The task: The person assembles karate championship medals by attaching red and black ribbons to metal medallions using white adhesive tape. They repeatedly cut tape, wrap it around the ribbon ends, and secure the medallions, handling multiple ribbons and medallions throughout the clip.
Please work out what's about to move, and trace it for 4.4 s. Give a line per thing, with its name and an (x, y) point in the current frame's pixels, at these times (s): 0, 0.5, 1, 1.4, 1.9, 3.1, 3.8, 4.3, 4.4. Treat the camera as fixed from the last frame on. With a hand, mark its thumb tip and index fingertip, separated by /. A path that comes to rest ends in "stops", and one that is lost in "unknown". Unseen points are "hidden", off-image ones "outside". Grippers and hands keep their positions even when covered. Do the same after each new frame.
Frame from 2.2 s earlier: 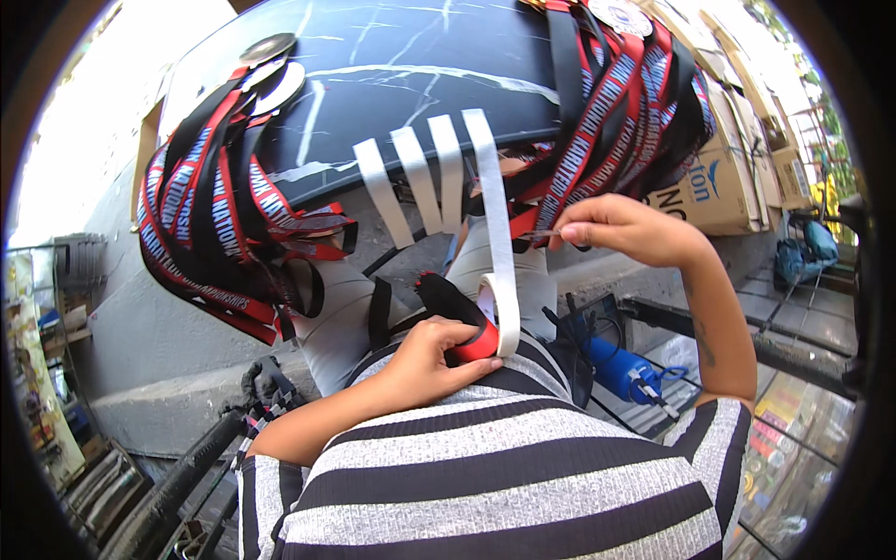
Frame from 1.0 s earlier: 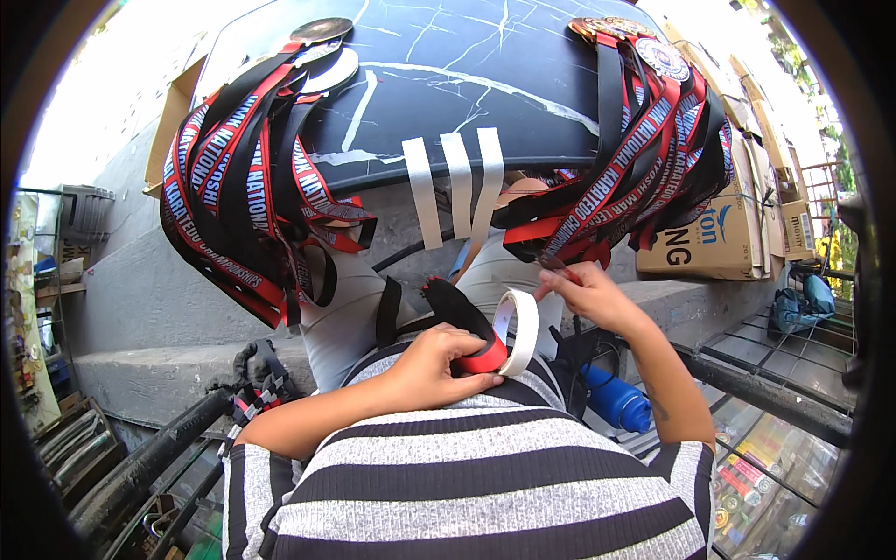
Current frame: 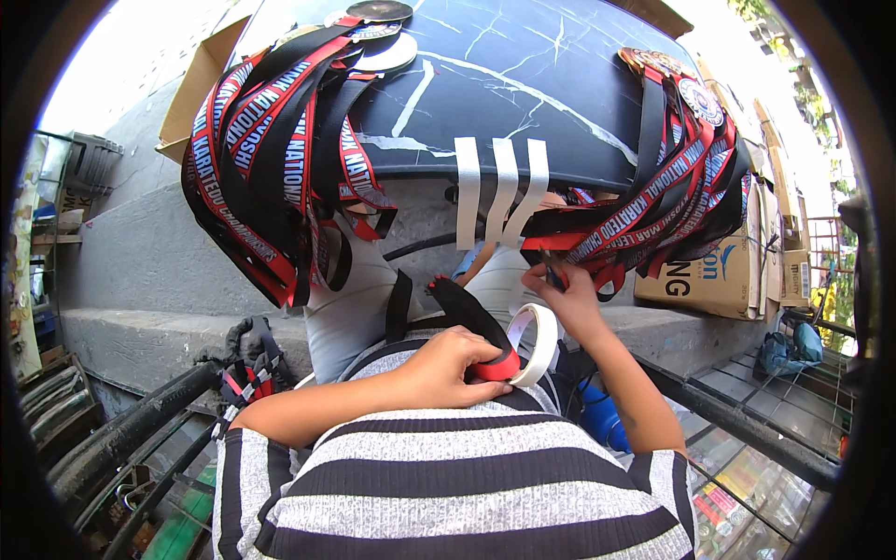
white tape roll: (532, 344) (542, 337) (537, 337) (537, 336) (537, 336) (542, 345) (586, 50) (568, 66) (568, 66)
small red cutter: (554, 272) (612, 149) (602, 133) (602, 135) (615, 251) (596, 301) (624, 68) (609, 91) (610, 91)
bunch of medals with red and black ribbons: (480, 329) (495, 327) (493, 325) (493, 324) (491, 324) (490, 332) (404, 290) (387, 291) (395, 279)
left hand: (507, 391)/(477, 373) (536, 386)/(512, 375) (530, 385)/(504, 374) (530, 382)/(506, 372) (526, 381)/(504, 370) (514, 380)/(507, 368) (430, 350)/(420, 332) (383, 375)/(376, 333) (402, 364)/(389, 319)
right hand: (526, 281)/(530, 278) (584, 146)/(586, 139) (566, 142)/(584, 125) (562, 137)/(587, 119) (632, 246)/(614, 265) (573, 352)/(565, 314) (593, 89)/(607, 68) (612, 92)/(628, 73) (601, 100)/(609, 62)

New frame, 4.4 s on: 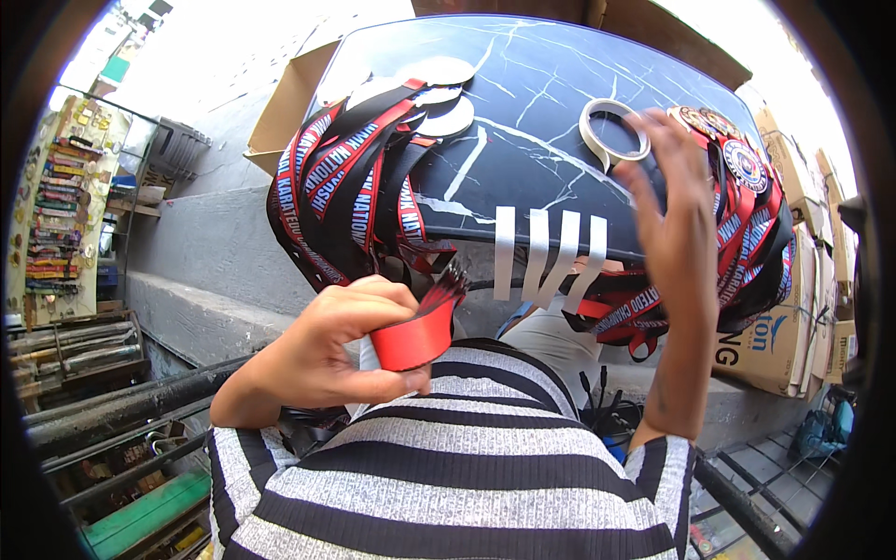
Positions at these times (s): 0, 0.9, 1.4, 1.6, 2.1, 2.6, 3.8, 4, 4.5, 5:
bunch of medals with red and black ribbons: (421, 325) (460, 332) (452, 303) (455, 307) (470, 309) (490, 306) (474, 336) (481, 336) (453, 350) (450, 349)
strip of white tape: (504, 252) (504, 252) (504, 252) (507, 253) (478, 295) (479, 313) (460, 339) (448, 343) (442, 357) (450, 360)
left hand: (414, 389)/(411, 354) (463, 379)/(464, 344) (454, 314)/(458, 331) (452, 318)/(461, 329) (472, 315)/(476, 326) (473, 319)/(491, 323) (475, 348)/(480, 348) (461, 336)/(465, 339) (447, 353)/(427, 283) (448, 378)/(453, 354)
right hand: (631, 175)/(641, 134) (487, 365)/(474, 326) (521, 303)/(527, 280) (508, 287)/(511, 279) (501, 322)/(493, 332) (496, 334)/(491, 343) (484, 352)/(468, 290) (483, 368)/(493, 288) (491, 387)/(491, 324) (496, 384)/(483, 353)

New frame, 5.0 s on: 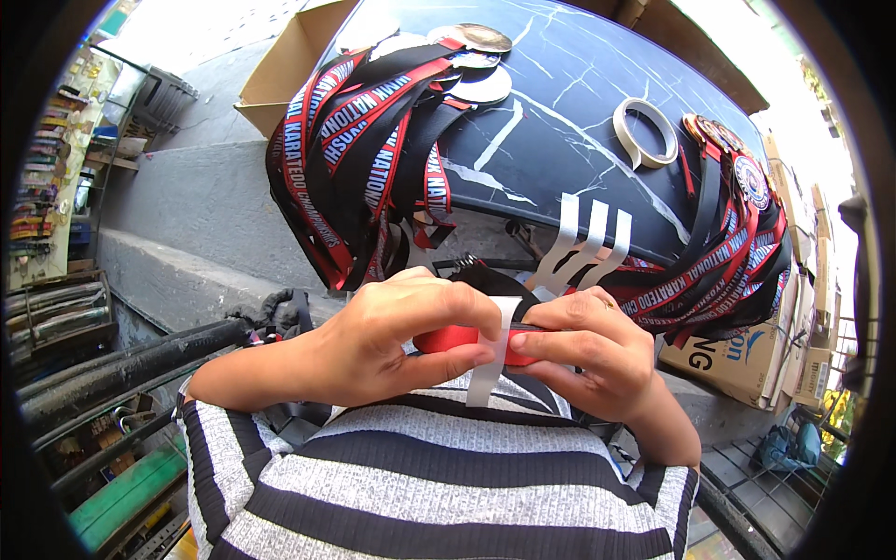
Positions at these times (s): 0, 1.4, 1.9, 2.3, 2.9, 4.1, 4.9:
bunch of medals with red and black ribbons: (479, 333) (506, 338) (530, 379) (529, 379) (518, 371) (520, 330) (490, 281)
strip of white tape: (491, 347) (502, 343) (508, 346) (521, 338) (526, 342) (532, 331) (517, 258)
left hand: (475, 365)/(485, 339) (481, 363)/(494, 327) (473, 385)/(494, 362) (482, 393)/(493, 365) (506, 395)/(497, 359) (528, 346)/(538, 341) (500, 263)/(531, 269)
right hand: (520, 373)/(518, 340) (526, 356)/(529, 334) (526, 338)/(512, 360) (530, 326)/(523, 328) (541, 338)/(531, 330) (543, 340)/(534, 316) (528, 296)/(514, 261)

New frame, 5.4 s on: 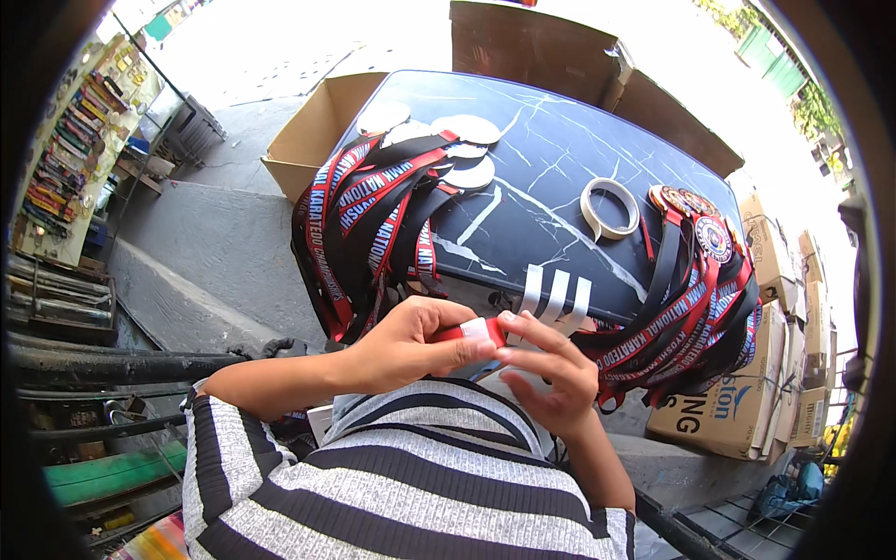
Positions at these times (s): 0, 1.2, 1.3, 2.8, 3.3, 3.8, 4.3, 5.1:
bunch of medals with red and black ribbons: (468, 335) (511, 376) (511, 378) (425, 177) (448, 146) (448, 80) (467, 94) (461, 107)
strip of white tape: (476, 332) (495, 373) (495, 373) hidden hidden hidden hidden hidden
left hand: (485, 342)/(485, 360) (484, 368)/(472, 328) (486, 382)/(466, 325) (489, 389)/(508, 343) (469, 332)/(460, 230) (463, 216)/(419, 161) (447, 232)/(422, 180) (455, 258)/(422, 219)
right hand: (495, 381)/(498, 350) (471, 394)/(498, 320) (471, 396)/(496, 317) unknown

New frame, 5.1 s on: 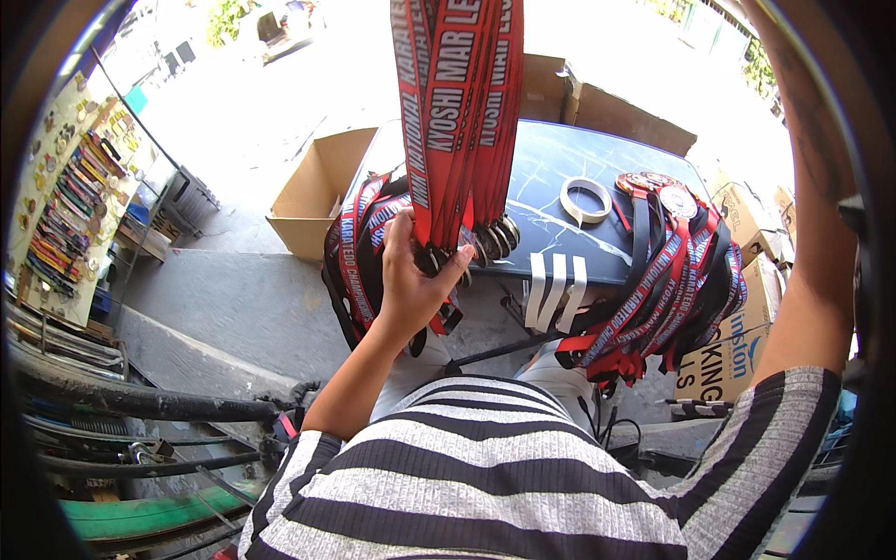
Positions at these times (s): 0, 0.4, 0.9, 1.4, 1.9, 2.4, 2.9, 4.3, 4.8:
bunch of medals with red and black ribbons: (459, 133) (480, 132) (502, 179) (496, 261) (499, 246) (506, 251) (508, 265) (503, 268) (502, 271)
strip of white tape: (536, 288) (536, 288) (536, 288) (536, 288) (536, 288) (536, 288) (536, 288) (536, 288) (549, 313)
left hand: (471, 252)/(440, 225) (504, 285)/(472, 203) (502, 355)/(533, 333) (510, 359)/(511, 369) (513, 386)/(532, 373) (519, 379)/(529, 355) (519, 382)/(532, 375) (498, 346)/(513, 365) (498, 351)/(521, 357)
right hand: (783, 85)/(772, 79) (794, 91)/(782, 84) outside (511, 116)/(505, 99) (504, 346)/(467, 334) (526, 339)/(515, 328) (540, 336)/(524, 331) (544, 324)/(552, 301) (562, 326)/(557, 335)

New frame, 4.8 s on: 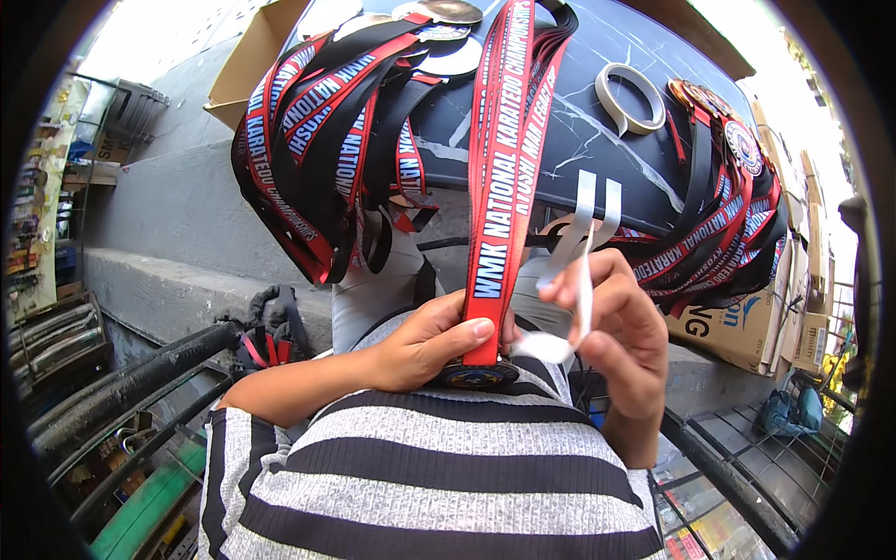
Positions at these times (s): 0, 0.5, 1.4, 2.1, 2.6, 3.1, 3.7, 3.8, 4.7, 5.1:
bunch of medals with red and black ribbons: (501, 189) (508, 186) (509, 184) (515, 196) (532, 196) (528, 199) (525, 205) (524, 203) (518, 202) (515, 204)
strip of white tape: hidden outside outside (499, 1) (489, 4) (484, 7) (492, 13) (490, 12) (493, 11) hidden
strip of white tape: (577, 315) (482, 311) (501, 314) (499, 315) (498, 309) (503, 317) (503, 328) (505, 328) (508, 330) (497, 321)
left hand: (485, 323)/(515, 318) (497, 335)/(523, 328) (509, 339)/(529, 336) (500, 319)/(531, 338) (506, 328)/(500, 317) (494, 305)/(488, 312) (504, 300)/(513, 303) (489, 284)/(505, 292) (505, 311)/(497, 317) (506, 338)/(495, 307)
right hand: (590, 329)/(576, 328) (513, 325)/(538, 322) (514, 323)/(556, 310) (517, 318)/(510, 291) (526, 319)/(523, 285) (526, 320)/(526, 291) (521, 341)/(523, 310) (525, 338)/(526, 308) (521, 334)/(519, 307) (514, 330)/(513, 295)

